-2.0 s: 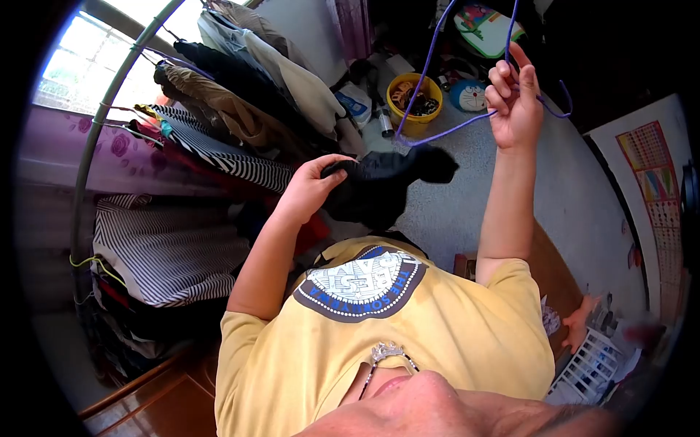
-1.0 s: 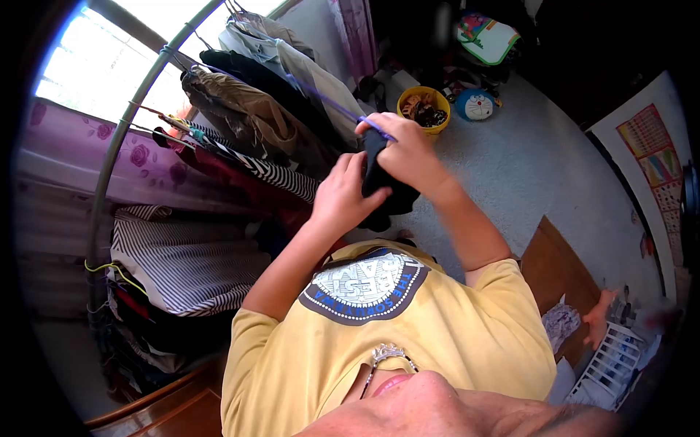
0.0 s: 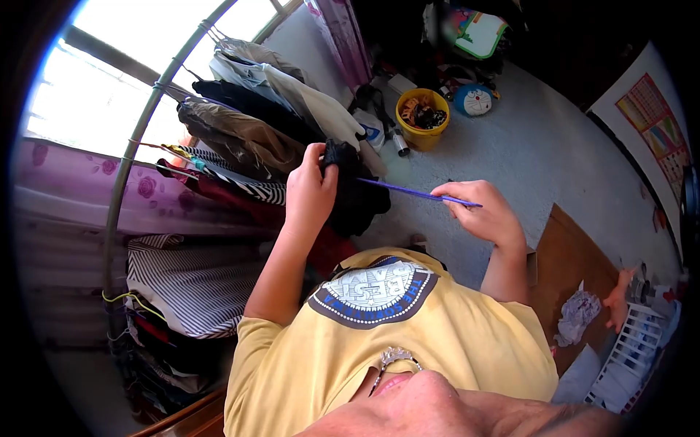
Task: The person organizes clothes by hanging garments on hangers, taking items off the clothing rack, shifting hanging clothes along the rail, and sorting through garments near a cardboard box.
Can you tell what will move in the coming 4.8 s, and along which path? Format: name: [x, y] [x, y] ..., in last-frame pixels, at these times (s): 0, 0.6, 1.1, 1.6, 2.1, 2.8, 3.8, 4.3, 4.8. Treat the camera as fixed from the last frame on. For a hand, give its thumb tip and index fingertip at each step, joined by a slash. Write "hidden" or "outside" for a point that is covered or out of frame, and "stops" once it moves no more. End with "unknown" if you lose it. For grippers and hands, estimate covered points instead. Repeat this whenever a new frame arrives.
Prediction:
purple wire hanger: [399, 190] [415, 121] [393, 120] [368, 105] [340, 193] [119, 202] hidden hidden hidden
black shorts: [352, 191] [385, 179] [396, 175] [403, 148] [376, 223] [172, 261] [188, 236] stops
left hand: [334, 163]/[326, 149] [348, 146]/[347, 132] [319, 153]/[320, 139] [316, 143]/[315, 129] [293, 216]/[291, 201] [215, 312]/[206, 305] [229, 284]/[227, 275] [238, 289]/[235, 279] [244, 299]/[241, 290]
right hand: [448, 201]/[438, 191] [433, 190]/[441, 176] [485, 144]/[472, 138] [490, 149]/[490, 121] [441, 226]/[431, 204] [154, 197]/[157, 190] [232, 358]/[212, 357] [238, 354]/[222, 354] [238, 361]/[230, 362]

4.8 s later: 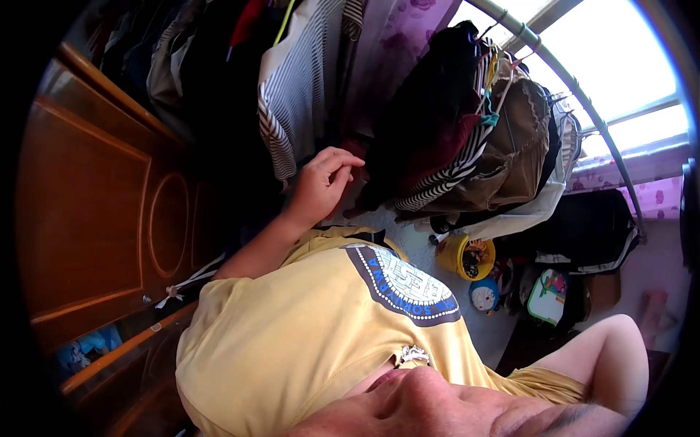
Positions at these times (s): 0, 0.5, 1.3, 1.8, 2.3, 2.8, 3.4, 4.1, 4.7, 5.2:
striped collared shirt on yellow-green hanger: [297, 87] [296, 55] [371, 78] [453, 108] [465, 95] stops
navy garment on purple hanger: hidden outside [278, 11] [403, 53] [428, 69] [405, 74] [427, 77] stops
red and black garment: [243, 31] [243, 31] [243, 31] [243, 31] [243, 31] [243, 31] [350, 32] [381, 42] stops
black top on pale blue hanger: [213, 76] [213, 76] [213, 76] [213, 76] [213, 76] [213, 76] [213, 76] [253, 33] [326, 48] [378, 68]
left hand: [346, 169]/[359, 165] [264, 97]/[246, 73] [281, 51]/[265, 19] [376, 78]/[373, 48] [389, 85]/[396, 64] [312, 53]/[308, 31] [343, 71]/[333, 58] [209, 34]/[192, 25] [323, 55]/[315, 46] [403, 173]/[411, 118]
right hand: [448, 333]/[425, 312] [578, 376]/[565, 394] [420, 83]/[418, 79] [490, 123]/[502, 119] [431, 87]/[408, 79] [422, 102]/[407, 102] [405, 149]/[398, 146] [401, 169]/[394, 167] [387, 179]/[382, 176] [411, 123]/[416, 108]

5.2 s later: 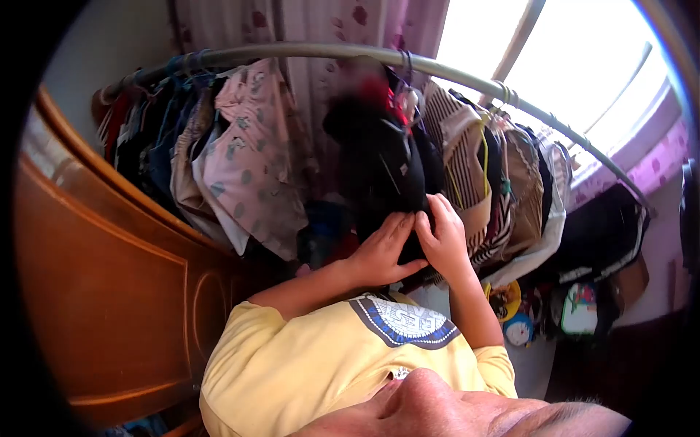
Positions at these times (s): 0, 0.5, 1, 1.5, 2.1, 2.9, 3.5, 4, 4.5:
black top on pale blue hanger: [383, 164] [429, 233] [435, 242] [443, 266] [444, 291] [530, 333] [583, 305] [567, 216] [566, 203]
left hand: [422, 256]/[421, 209] [394, 183]/[390, 165] [416, 211]/[410, 196] [417, 236]/[414, 207] [412, 238]/[419, 232] [490, 269]/[499, 263] [464, 257]/[469, 252] [379, 268]/[385, 258] [211, 159]/[202, 147]
right hand: [422, 214]/[424, 198] [494, 226]/[490, 220] [473, 249]/[514, 242] [495, 274]/[499, 265] [500, 300]/[500, 301] [561, 375]/[559, 381] [609, 316]/[607, 323] [577, 231]/[580, 226] [580, 226]/[589, 220]

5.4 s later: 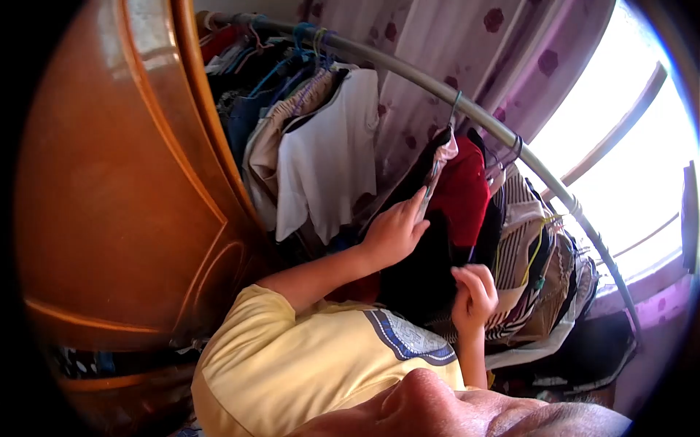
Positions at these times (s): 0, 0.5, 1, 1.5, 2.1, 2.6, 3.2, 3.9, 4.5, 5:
pink patterned garment: [437, 169] [438, 226] [425, 232] [421, 213] [427, 214] [433, 205] [446, 180] stops
white shirt with dark collar: [328, 153] [328, 153] [341, 197] [347, 176] [419, 159] stops
beige elastic-waist shorts: [273, 137] [273, 137] [273, 137] [273, 137] [273, 137] [346, 164] [433, 224] [420, 210] [412, 248] [397, 215]
left hand: [426, 224]/[423, 192] [421, 301]/[437, 289] [314, 160]/[301, 139] [328, 151]/[316, 137] [329, 146]/[308, 124] [352, 162]/[359, 157] [384, 172]/[387, 161] [350, 143]/[344, 116] [378, 190]/[378, 173] [340, 138]/[335, 115]
right hand: [467, 278]/[459, 270] [444, 241]/[448, 221] [440, 243]/[440, 224] [435, 242]/[437, 221] [429, 248]/[425, 229] [445, 244]/[447, 226] [473, 225]/[474, 214] [501, 258]/[505, 243] [481, 287]/[483, 273] [440, 220]/[437, 190]

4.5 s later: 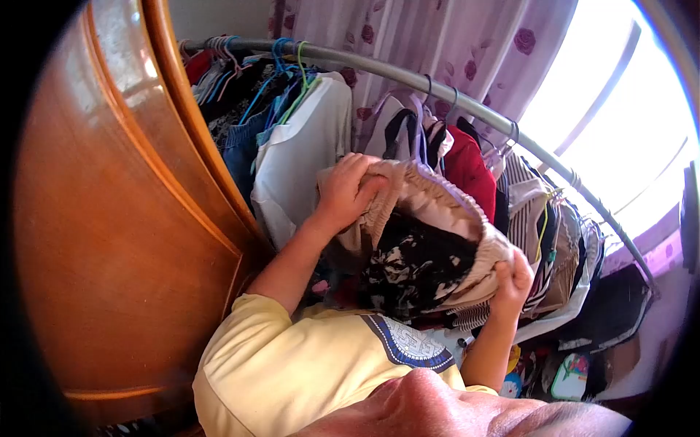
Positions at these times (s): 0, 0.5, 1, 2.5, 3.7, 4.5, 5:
pink patterned garment: [440, 142] [440, 142] [440, 142] [440, 142] [440, 142] [440, 142] [470, 182]
white shirt with dark collar: [394, 131] [394, 131] [394, 131] [394, 131] [394, 131] [394, 131] [418, 170]
beige elastic-waist shorts: [421, 229] [403, 193] [381, 182] [400, 177] [410, 188] [354, 157] [350, 175]
white shirt on green hanger: [304, 153] [304, 153] [331, 115] [374, 196] [384, 201] [320, 237] hidden
cream top on purple hanger: hidden hidden [286, 154] [286, 154] [374, 196] hidden hidden
teal garment on blue hanger: [268, 133] [268, 133] [268, 133] [338, 129] [325, 129] [282, 140] [276, 139]
left hand: [378, 177]/[374, 160] [333, 130]/[326, 106] [319, 161]/[314, 149] [344, 161]/[335, 137] [382, 150]/[369, 117] [308, 130]/[321, 110] [457, 189]/[467, 154]
right hand: [495, 261]/[494, 248] [446, 193]/[437, 167] [392, 198]/[394, 189] [402, 199]/[403, 191] [403, 224]/[413, 200] [464, 278]/[458, 273] [476, 277]/[469, 274]

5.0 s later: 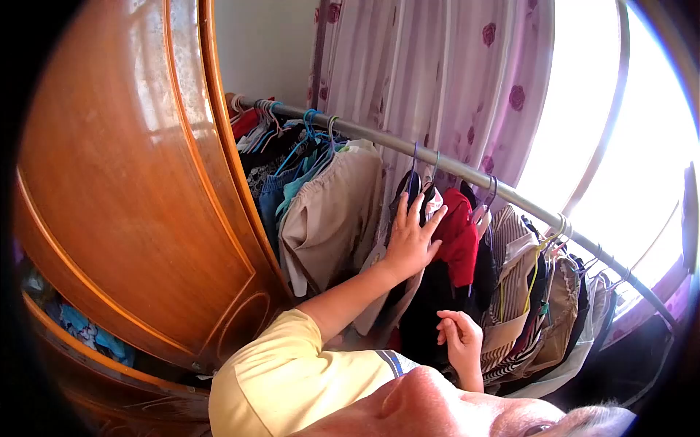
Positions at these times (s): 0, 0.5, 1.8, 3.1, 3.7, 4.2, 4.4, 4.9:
black shorts: hidden hidden [536, 277] [484, 244] [495, 249] hidden hidden hidden
striped collared shirt on yellow-green hanger: [509, 279] [509, 279] [500, 276] [457, 217] [453, 206] [453, 206] hidden hidden
navy garment on purple hanger: [483, 268] [483, 268] [479, 278] [462, 228] hidden hidden hidden hidden
red and black garment: [456, 246] [456, 246] [458, 228] [418, 211] [412, 212] stops
black top on pale blue hanger: hidden hidden [591, 350] [591, 350] [591, 350] [586, 323] [583, 312] [533, 309]
pink patterned garment: [429, 224] [408, 237] [376, 222] stops
white shirt with dark collar: [396, 219] [401, 191] [327, 249] hidden hidden hidden hidden hidden
black and white striped top: hidden hidden hidden [488, 317] [474, 343] [465, 342] [475, 341] [518, 331]
brown trousers: [559, 306] [559, 306] [559, 306] [559, 306] [504, 273] stops
dark trousers: [580, 311] [580, 311] [580, 311] [580, 311] [532, 295] [506, 288] [506, 288] [507, 277]
white printed shirt: [591, 328] [591, 328] [591, 328] [591, 328] [591, 328] [560, 339] [557, 331] [509, 332]
left hand: [437, 240]/[443, 207] [405, 217]/[419, 199] [450, 256]/[461, 225] [453, 276]/[467, 254] [483, 303]/[501, 292] [474, 308]/[490, 298] [488, 316]/[501, 307] [522, 354]/[535, 344]
right hand: [446, 318]/[440, 315] [456, 328]/[449, 325] [521, 292]/[543, 280] [524, 277]/[556, 261] [498, 291]/[512, 277] [584, 312]/[593, 315] [560, 304]/[568, 305] [511, 301]/[528, 281]

